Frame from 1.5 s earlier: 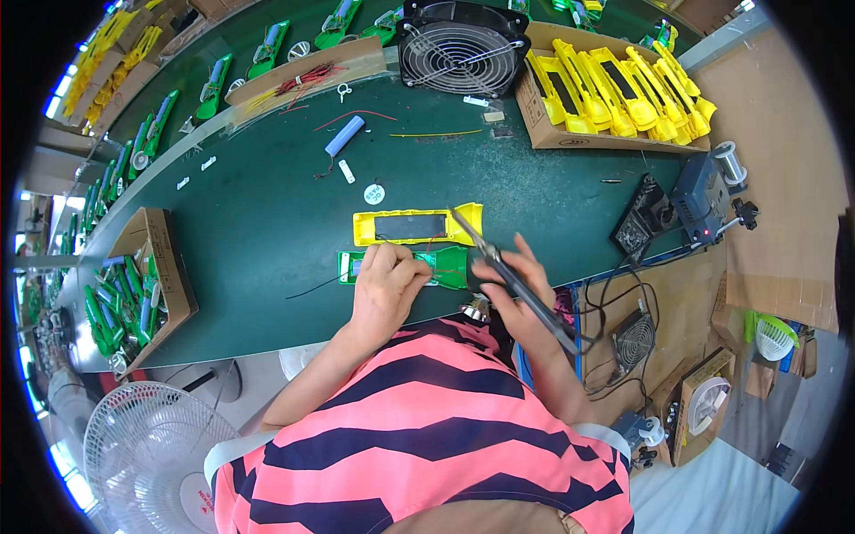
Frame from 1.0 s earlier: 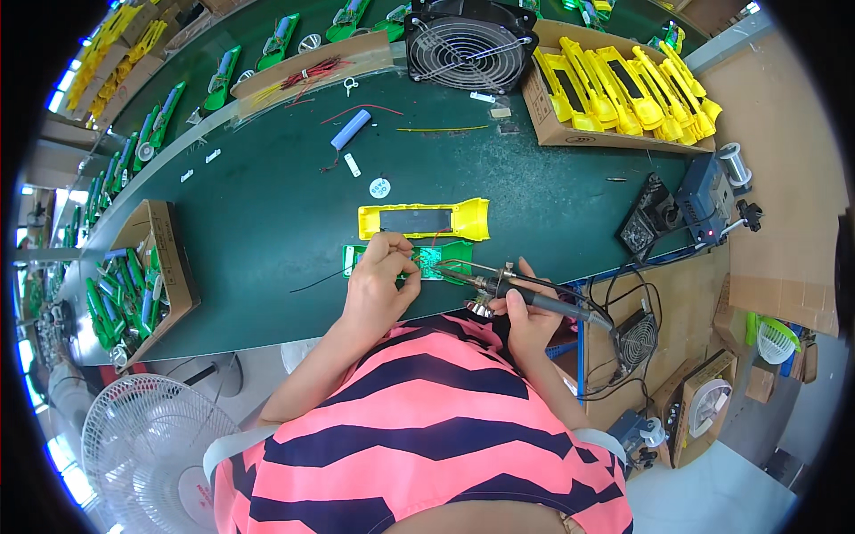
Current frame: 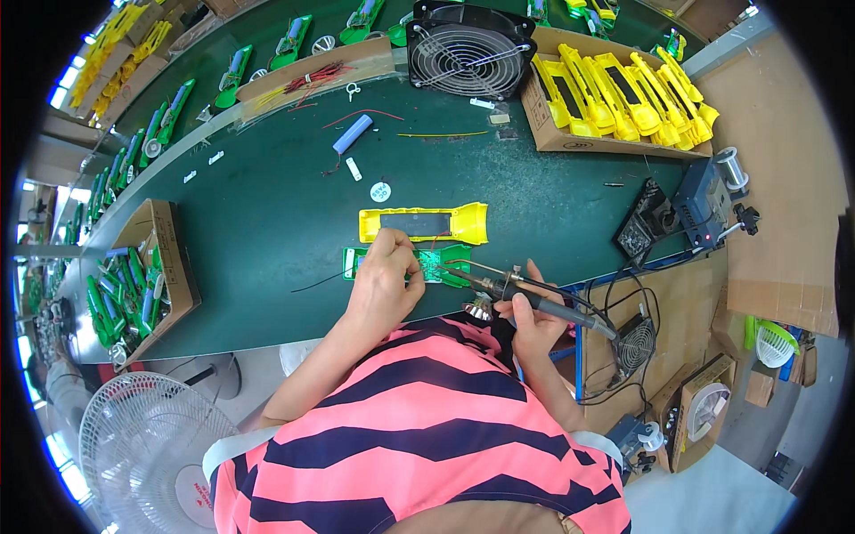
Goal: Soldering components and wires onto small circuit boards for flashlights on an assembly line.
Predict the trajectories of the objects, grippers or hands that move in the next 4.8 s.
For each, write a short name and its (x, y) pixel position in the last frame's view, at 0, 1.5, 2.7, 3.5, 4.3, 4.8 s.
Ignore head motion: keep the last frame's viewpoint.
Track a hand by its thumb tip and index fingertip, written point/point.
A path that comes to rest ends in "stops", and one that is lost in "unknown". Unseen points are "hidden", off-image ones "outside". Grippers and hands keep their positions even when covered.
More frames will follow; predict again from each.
soldering iron: (526, 298) (520, 294) (566, 286) (618, 268) (645, 137) (665, 108)
yellow flashlight shell with solar panel: (422, 223) (422, 223) (422, 223) outside outside outside
green flashlight body with circuit board: (410, 264) (409, 261) (408, 261) (385, 5) outside outside
green flashlight body with circuit board: (362, 20) (362, 20) (362, 20) hidden outside (382, 286)
left hand: (412, 274)/(409, 269) (410, 283)/(415, 276) (365, 209)/(371, 184) (335, 50)/(307, 28) outside (395, 306)/(453, 259)
right hand: (513, 297)/(518, 281) (501, 295)/(512, 265) (557, 281)/(565, 259) (610, 262)/(616, 253) (625, 136)/(649, 111) (643, 108)/(647, 80)

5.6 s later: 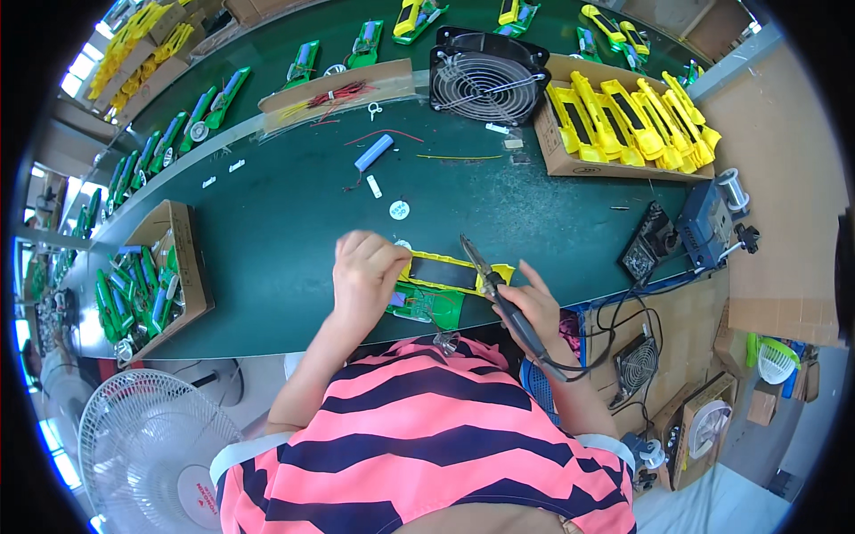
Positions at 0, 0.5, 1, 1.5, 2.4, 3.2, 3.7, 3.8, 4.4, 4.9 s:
soldering iron: (505, 299) (500, 269) (498, 273) (526, 286) (527, 284) (527, 270) (526, 276) (529, 283) (474, 297) (503, 278)
yellow flashlight shell with solar panel: (452, 274) (437, 272) (435, 272) (450, 276) (446, 274) (417, 267) (416, 268) (415, 268) (417, 266) (430, 245)
green flashlight body with circuit board: (415, 303) (415, 303) (415, 303) (415, 303) (415, 303) (415, 303) (415, 303) (415, 303) (415, 303) (421, 285)
left hand: (399, 259)/(401, 254) (396, 265)/(398, 265) (390, 268)/(398, 265) (387, 266)/(395, 264) (433, 307)/(443, 295) (421, 273)/(423, 273) (421, 273)/(421, 273) (421, 273)/(421, 273) (414, 276)/(408, 274) (431, 295)/(432, 287)
right hand: (490, 305)/(497, 287) (488, 267)/(483, 261) (481, 271)/(479, 266) (504, 300)/(519, 275) (495, 300)/(515, 263) (503, 277)/(503, 264) (501, 282)/(504, 267) (508, 284)/(508, 271) (448, 334)/(462, 274) (468, 306)/(473, 259)

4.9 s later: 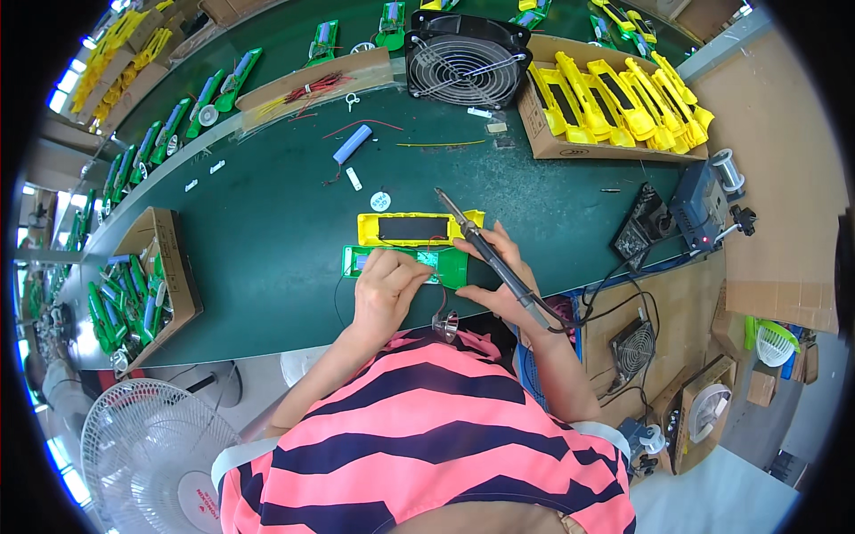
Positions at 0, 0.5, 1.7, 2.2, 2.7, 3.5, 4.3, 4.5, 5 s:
soldering iron: (494, 260) (516, 299) (524, 299) (521, 299) (520, 297) (515, 292) (552, 301) (598, 294) (635, 156)
yellow flashlight shell with solar panel: (419, 228) (419, 228) (419, 228) (419, 228) (419, 228) (419, 228) (410, 226) (404, 247) (329, 94)
green flashlight body with circuit board: (406, 266) (409, 264) (406, 267) (404, 266) (404, 266) (403, 268) (398, 266) (405, 270) (352, 118)
left hand: (422, 278)/(423, 271) (411, 273)/(409, 269) (409, 273)/(406, 265) (338, 274)/(336, 252) (403, 293)/(413, 283) (401, 293)/(412, 281) (348, 222)/(360, 201) (336, 260)/(339, 243) (285, 155)/(265, 126)
right hand: (459, 289)/(464, 242) (503, 299)/(508, 282) (509, 296)/(516, 272) (505, 297)/(512, 277) (506, 294)/(511, 278) (497, 293)/(502, 276) (535, 302)/(545, 288) (583, 287)/(592, 271) (606, 149)/(624, 122)

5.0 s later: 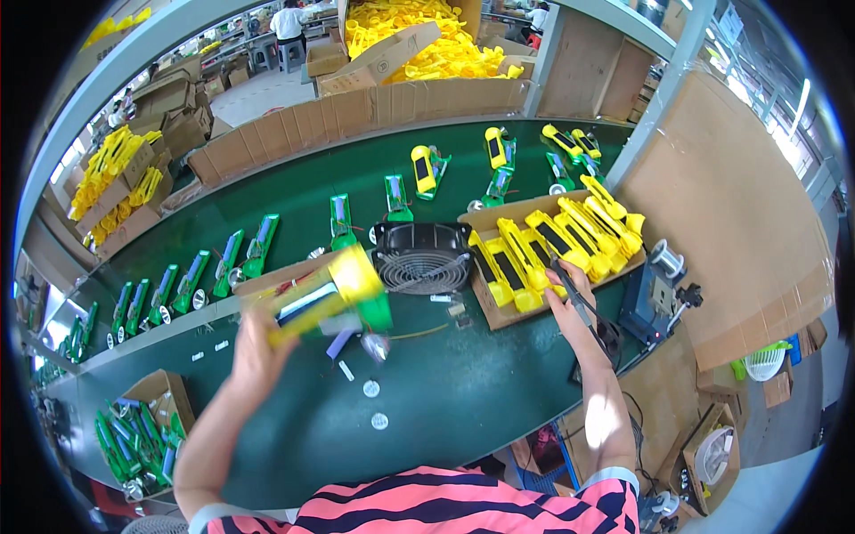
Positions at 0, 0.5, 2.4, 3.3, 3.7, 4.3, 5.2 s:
soldering iron: (572, 291) (540, 260) (467, 421) (469, 424) (486, 433) (482, 428) (475, 439)
yellow flashlight shell with solar panel: (321, 296) (306, 192) (317, 264) stops
green flashlight body with circuit board: (341, 315) (323, 191) (328, 242) stops
yellow flashlight shell with solar panel: hidden hidden (418, 432) (416, 435) (425, 436) (420, 438) (387, 437)
left hand: (289, 343)/(272, 321) (320, 199)/(327, 189) (381, 439)/(380, 439) (381, 439)/(382, 439) (380, 439)/(380, 439) (375, 438)/(378, 436) (394, 445)/(395, 443)
right hand: (546, 293)/(557, 266) (525, 281)/(535, 242) (457, 423)/(453, 415) (457, 428)/(455, 419) (470, 443)/(476, 426) (465, 448)/(464, 420) (451, 448)/(454, 431)

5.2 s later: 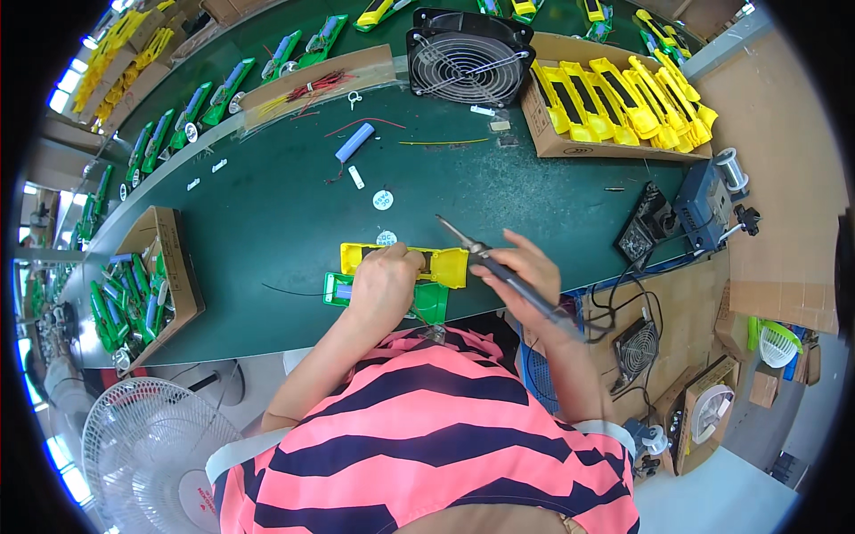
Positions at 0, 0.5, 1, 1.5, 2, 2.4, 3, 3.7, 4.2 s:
soldering iron: (508, 276) (513, 258) (518, 274) (461, 290) (489, 264) (514, 312) (515, 303) (528, 304) (528, 306)
yellow flashlight shell with solar panel: (405, 262) (403, 264) (401, 264) (402, 261) (416, 239) (417, 230) stops
green flashlight body with circuit board: (386, 295) (386, 295) (386, 295) (386, 295) (402, 280) (403, 277) stops
left hand: (412, 270)/(413, 268) (408, 276)/(414, 271) (408, 276)/(413, 270) (412, 271)/(412, 269) (409, 285)/(409, 274) (408, 282)/(406, 277) (409, 284)/(407, 279) (410, 281)/(406, 276) (386, 284)/(370, 287)
right hand: (478, 282)/(487, 260) (489, 265)/(488, 254) (503, 277)/(502, 265) (436, 332)/(448, 272) (460, 299)/(469, 245) (492, 311)/(496, 298) (493, 302)/(498, 288) (506, 302)/(512, 286) (504, 306)/(511, 289)

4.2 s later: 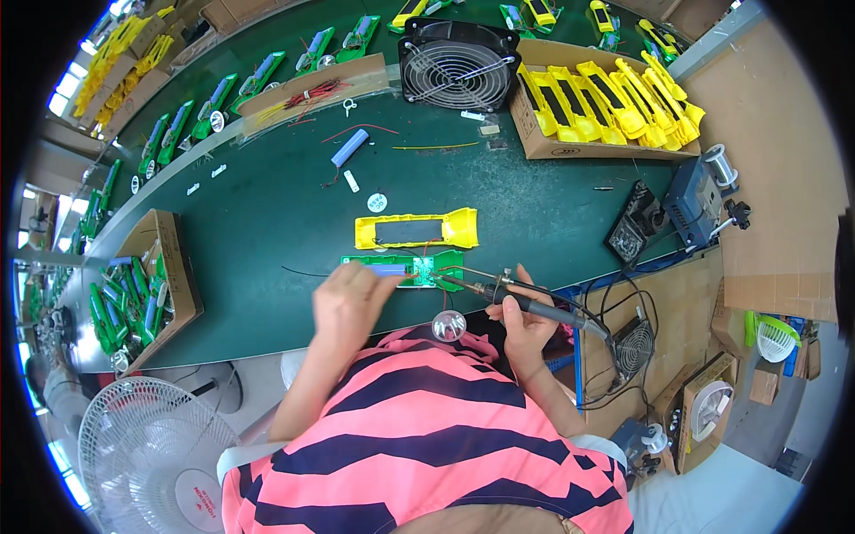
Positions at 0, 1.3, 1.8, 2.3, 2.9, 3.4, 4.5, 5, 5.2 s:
soldering iron: (524, 302) (510, 293) (534, 292) (544, 301) (520, 288) (511, 283) (558, 285) (692, 180) (722, 143)
yellow flashlight shell with solar panel: (417, 230) (417, 230) (417, 230) (417, 230) (417, 230) (417, 230) (407, 231) (392, 230) (305, 22)
green flashlight body with circuit board: (403, 270) (401, 271) (400, 273) (403, 272) (401, 274) (401, 272) (398, 271) (407, 252) (328, 33)
left hand: (386, 281)/(370, 284) (401, 293)/(412, 281) (403, 293)/(412, 282) (389, 270)/(360, 207) (399, 295)/(413, 284) (400, 295)/(410, 283) (346, 230)/(355, 211) (357, 261)/(337, 238) (286, 81)/(262, 65)
right hand: (501, 302)/(507, 286) (495, 292)/(498, 277) (520, 291)/(522, 273) (526, 304)/(532, 280) (509, 284)/(511, 267) (496, 284)/(497, 269) (542, 283)/(548, 264) (679, 156)/(690, 147) (696, 107)/(709, 93)

